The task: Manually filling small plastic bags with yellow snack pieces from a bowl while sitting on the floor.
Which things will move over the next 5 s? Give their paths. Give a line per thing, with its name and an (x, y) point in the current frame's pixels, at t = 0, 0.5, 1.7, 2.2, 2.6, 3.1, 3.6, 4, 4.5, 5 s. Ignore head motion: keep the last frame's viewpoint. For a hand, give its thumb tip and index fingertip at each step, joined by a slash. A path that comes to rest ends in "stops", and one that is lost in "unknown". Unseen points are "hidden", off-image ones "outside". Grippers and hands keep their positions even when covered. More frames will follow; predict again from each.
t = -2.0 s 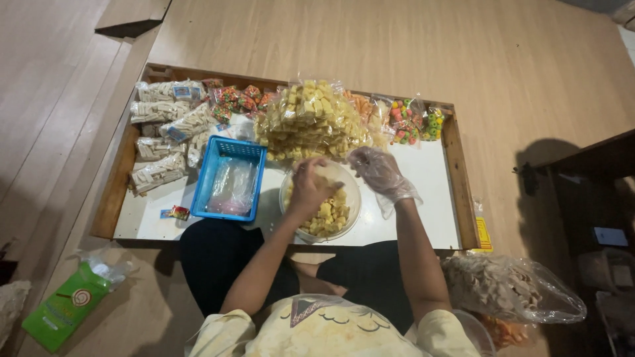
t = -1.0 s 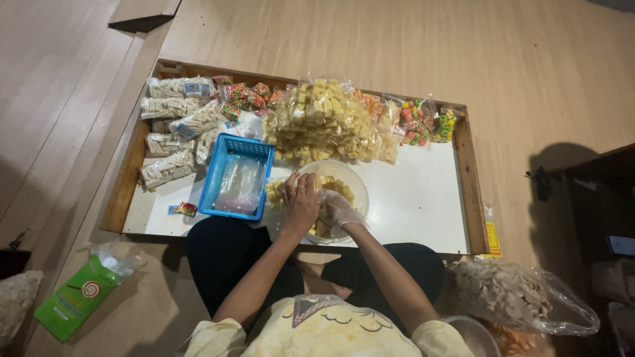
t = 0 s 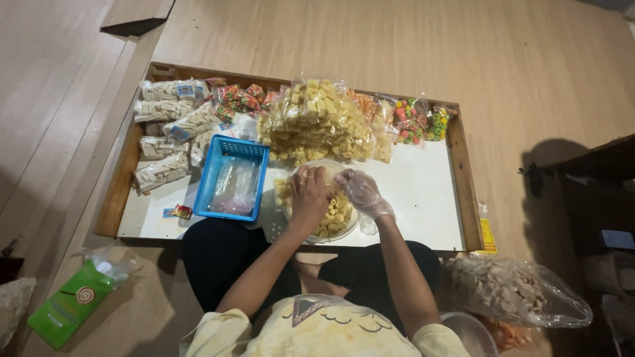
small clear bag of yellow snacks: (296, 188) (334, 188) (282, 188) (283, 188) (335, 187) (332, 188) (285, 184) (278, 188) stops
left hand: (331, 192)/(322, 171) (353, 194)/(336, 166) (321, 195)/(314, 177) (321, 192)/(314, 171) (345, 197)/(335, 168) (353, 194)/(335, 168) (311, 185)/(299, 161) (312, 194)/(310, 175) stops
right hand: (338, 179)/(341, 181) (346, 161)/(339, 164) (316, 236)/(315, 228) (324, 206)/(327, 206) (348, 172)/(351, 185) (358, 156)/(345, 163) (302, 217)/(302, 215) (312, 226)/(313, 221) (311, 226)/(316, 222) (304, 219)/(310, 216)

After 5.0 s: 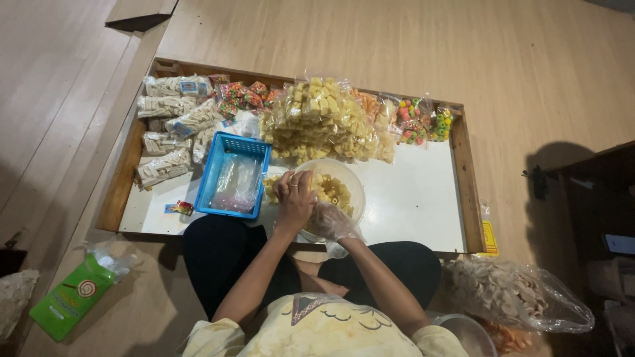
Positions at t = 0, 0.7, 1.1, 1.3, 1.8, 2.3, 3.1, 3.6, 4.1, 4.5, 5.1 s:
small clear bag of yellow snacks: (281, 187) (282, 188) (327, 183) (338, 183) (329, 184) (329, 193) (331, 194) (332, 199) stops
left hand: (315, 191)/(311, 174) (317, 190)/(311, 173) (344, 187)/(332, 167) (350, 193)/(337, 163) (343, 193)/(326, 161) (342, 211)/(329, 191) (332, 206)/(327, 184) (338, 204)/(334, 192) (335, 204)/(330, 187) (340, 204)/(334, 198) (338, 208)/(334, 195)
right hand: (305, 219)/(311, 215) (338, 170)/(335, 175) (359, 157)/(351, 162) (368, 168)/(354, 177) (346, 181)/(346, 181) (361, 183)/(357, 177) (356, 187)/(358, 185) (350, 195)/(346, 193) (350, 191)/(349, 193) (355, 186)/(351, 181) (348, 197)/(347, 189)

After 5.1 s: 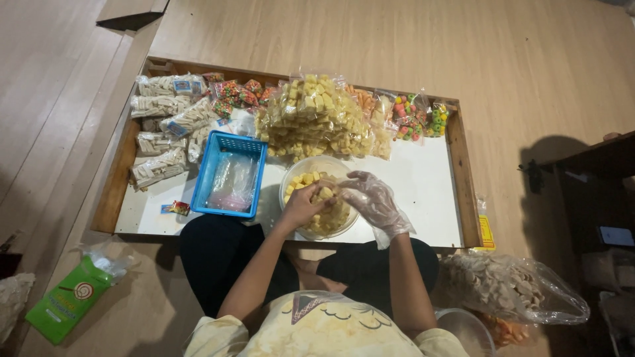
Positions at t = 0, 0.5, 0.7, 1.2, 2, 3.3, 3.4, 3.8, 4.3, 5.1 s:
left hand: (334, 205)/(330, 192) (335, 208)/(332, 186) (334, 228)/(329, 192) (337, 221)/(331, 196) (338, 206)/(333, 197) (327, 190)/(324, 181) (329, 189)/(325, 185) (328, 190)/(327, 187) (323, 186)/(321, 184) (321, 184)/(321, 182)
right hand: (344, 194)/(342, 185) (342, 196)/(341, 193) (345, 188)/(345, 183) (343, 190)/(348, 183) (349, 181)/(351, 180) (346, 188)/(347, 184) (348, 188)/(348, 183) (340, 190)/(344, 188) stops

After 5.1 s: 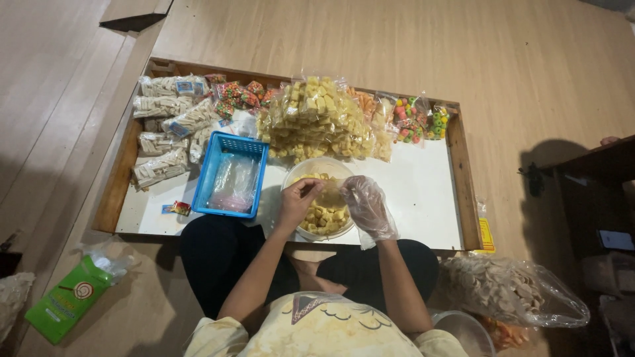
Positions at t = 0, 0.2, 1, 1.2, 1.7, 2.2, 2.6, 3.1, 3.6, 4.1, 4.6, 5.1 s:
small clear bag of yellow snacks: (329, 195) (330, 195) (328, 197) (327, 193) (324, 193) (377, 142) (378, 141) (380, 148) stops
small empty clear plastic bag: hidden hidden hidden hidden hidden hidden hidden hidden (231, 182) (231, 180) (285, 176) (304, 172)
left hand: (322, 185)/(323, 184) (321, 183)/(322, 182) (323, 186)/(323, 187) (313, 182)/(313, 183) (306, 170)/(308, 172) (326, 180)/(317, 189) (325, 176)/(319, 182) (286, 167)/(283, 160) (228, 204)/(230, 197) (222, 191)/(225, 190) (304, 181)/(304, 178) (319, 190)/(317, 180)
right hand: (343, 187)/(345, 187) (343, 187)/(345, 186) (347, 196)/(346, 196) (351, 189)/(352, 190) (325, 207)/(334, 189) (384, 144)/(389, 147) (380, 147)/(387, 146) (357, 152)/(358, 149) (314, 194)/(314, 183) (316, 193)/(317, 185) (322, 190)/(323, 184) (324, 186)/(327, 186)

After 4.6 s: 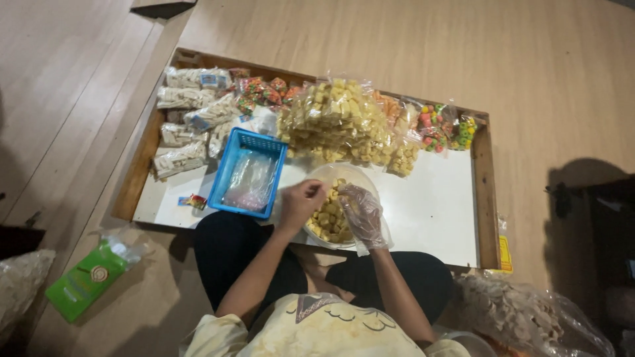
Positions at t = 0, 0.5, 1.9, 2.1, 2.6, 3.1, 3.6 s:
small empty clear plastic bag: (305, 181) (324, 178) (323, 180) (326, 181) (331, 172) (316, 178) (303, 187)
left hand: (324, 188)/(324, 185) (339, 198)/(337, 188) (344, 204)/(340, 196) (345, 203)/(341, 197) (337, 193)/(337, 192) (339, 197)/(338, 195) (341, 202)/(341, 199)

